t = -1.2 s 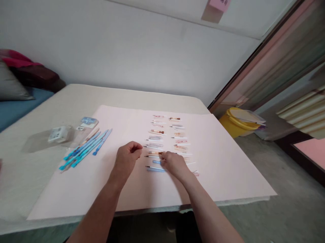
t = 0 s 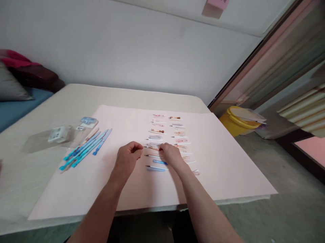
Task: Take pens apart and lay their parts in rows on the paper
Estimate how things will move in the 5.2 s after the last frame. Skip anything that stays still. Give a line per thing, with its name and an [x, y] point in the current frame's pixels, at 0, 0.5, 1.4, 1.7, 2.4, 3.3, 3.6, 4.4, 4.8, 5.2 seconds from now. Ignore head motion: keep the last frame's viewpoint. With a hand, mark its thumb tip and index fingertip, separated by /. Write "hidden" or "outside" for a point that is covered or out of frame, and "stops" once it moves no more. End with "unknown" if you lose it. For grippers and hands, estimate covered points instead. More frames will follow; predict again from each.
orange and brown pen cap: [156, 152] [157, 153] [154, 152] [149, 149] [145, 151] [148, 150] [147, 150] [148, 154] [151, 153] [162, 147]
left hand: [142, 150]/[143, 149] [156, 154]/[160, 150] [154, 153]/[157, 151] [149, 148]/[149, 145] [139, 150]/[138, 146] [136, 143]/[141, 143] [136, 143]/[141, 142] [137, 142]/[142, 132] [135, 142]/[142, 133] [124, 136]/[132, 136]
right hand: [162, 150]/[160, 150] [156, 153]/[153, 151] [155, 155]/[153, 152] [155, 152]/[153, 150] [157, 152]/[155, 149] [157, 150]/[155, 149] [156, 151]/[154, 151] [148, 156]/[147, 154] [152, 154]/[150, 150] [167, 149]/[165, 150]

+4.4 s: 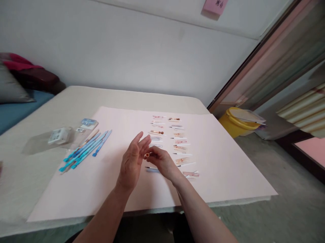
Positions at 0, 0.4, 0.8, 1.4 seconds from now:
orange and brown pen cap: [147, 155] [150, 154] [161, 148] [157, 153]
left hand: [136, 143]/[141, 134] [134, 143]/[141, 135] [123, 137]/[131, 137] [124, 138]/[129, 138]
right hand: [148, 157]/[146, 156] [151, 155]/[149, 152] [167, 150]/[165, 152] [166, 152]/[162, 153]

